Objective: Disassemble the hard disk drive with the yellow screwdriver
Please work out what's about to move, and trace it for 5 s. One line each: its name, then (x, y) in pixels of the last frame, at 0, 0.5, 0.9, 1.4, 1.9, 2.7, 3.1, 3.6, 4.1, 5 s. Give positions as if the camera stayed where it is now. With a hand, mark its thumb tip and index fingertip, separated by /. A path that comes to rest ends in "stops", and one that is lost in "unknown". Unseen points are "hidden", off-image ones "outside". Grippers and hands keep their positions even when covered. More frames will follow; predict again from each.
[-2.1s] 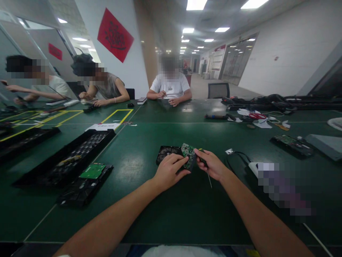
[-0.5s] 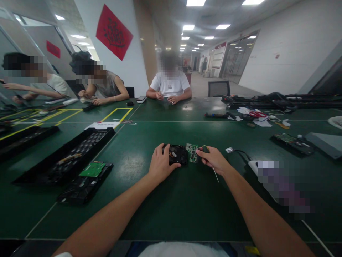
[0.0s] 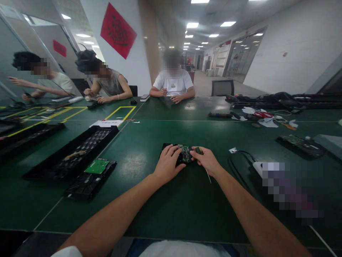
green circuit board: (184, 153) (184, 152) (184, 153) (183, 152) (183, 152) (183, 150) (187, 145) (185, 147) (187, 152) (187, 151)
left hand: (184, 164)/(183, 149) (185, 163)/(185, 153) (184, 164)/(184, 153) (183, 163)/(185, 155) (183, 163)/(185, 155) (183, 161)/(185, 154) (178, 151)/(176, 142) (179, 149)/(179, 141) (184, 156)/(184, 150) (183, 161)/(188, 150)

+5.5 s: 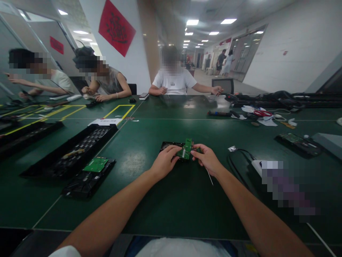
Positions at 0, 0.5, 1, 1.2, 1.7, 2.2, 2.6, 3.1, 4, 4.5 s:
left hand: (178, 156)/(183, 149) (178, 157)/(182, 153) (178, 157)/(182, 153) (177, 156)/(182, 153) (176, 155)/(181, 152) (176, 155)/(182, 152) (176, 156)/(181, 153) (176, 157)/(182, 152) (179, 157)/(182, 153) (184, 160)/(181, 155)

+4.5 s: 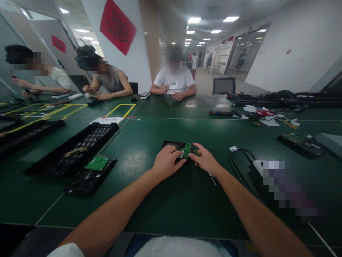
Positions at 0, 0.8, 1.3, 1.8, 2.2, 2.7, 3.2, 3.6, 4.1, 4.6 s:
yellow and black screwdriver: (206, 165) (208, 167) (208, 166) (207, 166) (207, 166) (208, 167) (215, 161) (215, 162) (213, 162) (208, 155)
right hand: (189, 154)/(192, 144) (192, 154)/(194, 156) (192, 153)/(193, 153) (192, 153)/(192, 152) (193, 154)/(192, 153) (193, 153)/(193, 153) (204, 146)/(201, 143) (206, 148)/(201, 146) (201, 148)/(199, 145) (195, 145)/(194, 143)

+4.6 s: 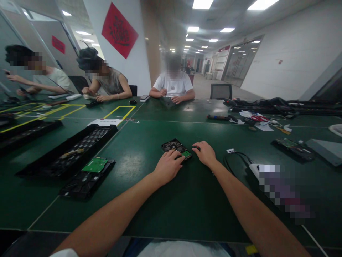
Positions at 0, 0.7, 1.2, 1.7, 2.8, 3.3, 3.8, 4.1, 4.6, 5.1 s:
left hand: (182, 164)/(185, 158) (182, 165)/(186, 158) (182, 165)/(186, 158) (177, 161)/(183, 157) (173, 151)/(175, 145) (168, 132)/(169, 134) (168, 135)/(169, 135) (168, 135)/(169, 136) (169, 134)/(172, 137) (169, 134)/(172, 137)
right hand: (194, 148)/(193, 146) (199, 148)/(199, 148) (199, 149)/(200, 149) (201, 149)/(201, 149) (204, 147)/(204, 147) (204, 145)/(204, 146) (204, 145)/(204, 145) (203, 144)/(203, 145) (202, 143)/(202, 145) (201, 145)/(200, 146)

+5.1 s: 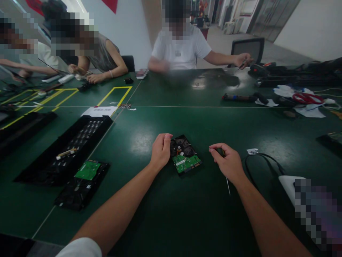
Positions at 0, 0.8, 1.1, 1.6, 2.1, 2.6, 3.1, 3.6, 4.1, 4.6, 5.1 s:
left hand: (167, 135)/(172, 136) (166, 135)/(172, 138) (166, 135)/(172, 138) (167, 135)/(172, 138) (166, 134)/(173, 138) (167, 135)/(173, 139) (167, 134)/(173, 139) (167, 134)/(173, 138) (166, 135)/(173, 139) (166, 136)/(172, 139) (169, 144)/(168, 141)
right hand: (211, 149)/(210, 148) (209, 152)/(209, 150) (208, 151)/(208, 151) (206, 153)/(207, 155) (205, 153)/(207, 154) (206, 154)/(208, 155) stops

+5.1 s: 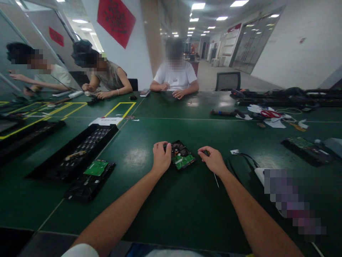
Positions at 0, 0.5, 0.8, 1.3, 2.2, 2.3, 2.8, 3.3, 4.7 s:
green circuit board: (185, 161) (185, 162) (185, 164) (187, 171) (187, 172) (187, 172) (190, 170) stops
black hard disk drive: (182, 155) (180, 155) (183, 156) (188, 162) (188, 163) (187, 164) (188, 161) stops
yellow and black screwdriver: (212, 168) (211, 170) (213, 170) (213, 167) (214, 167) (214, 168) (213, 167) (211, 170) (214, 177)
left hand: (169, 144)/(168, 143) (172, 157)/(168, 148) (174, 160)/(174, 149) (177, 160)/(180, 153) (190, 179)/(188, 172) (187, 179)/(188, 173) (188, 176)/(188, 169) (187, 169)/(188, 166) (186, 164)/(188, 163)
right hand: (199, 152)/(199, 151) (195, 153)/(195, 153) (195, 155)/(196, 156) (198, 150)/(200, 150) (199, 150)/(200, 150) (199, 150)/(201, 150) (199, 150)/(200, 150) (195, 154)/(194, 153) (190, 163)/(190, 161)

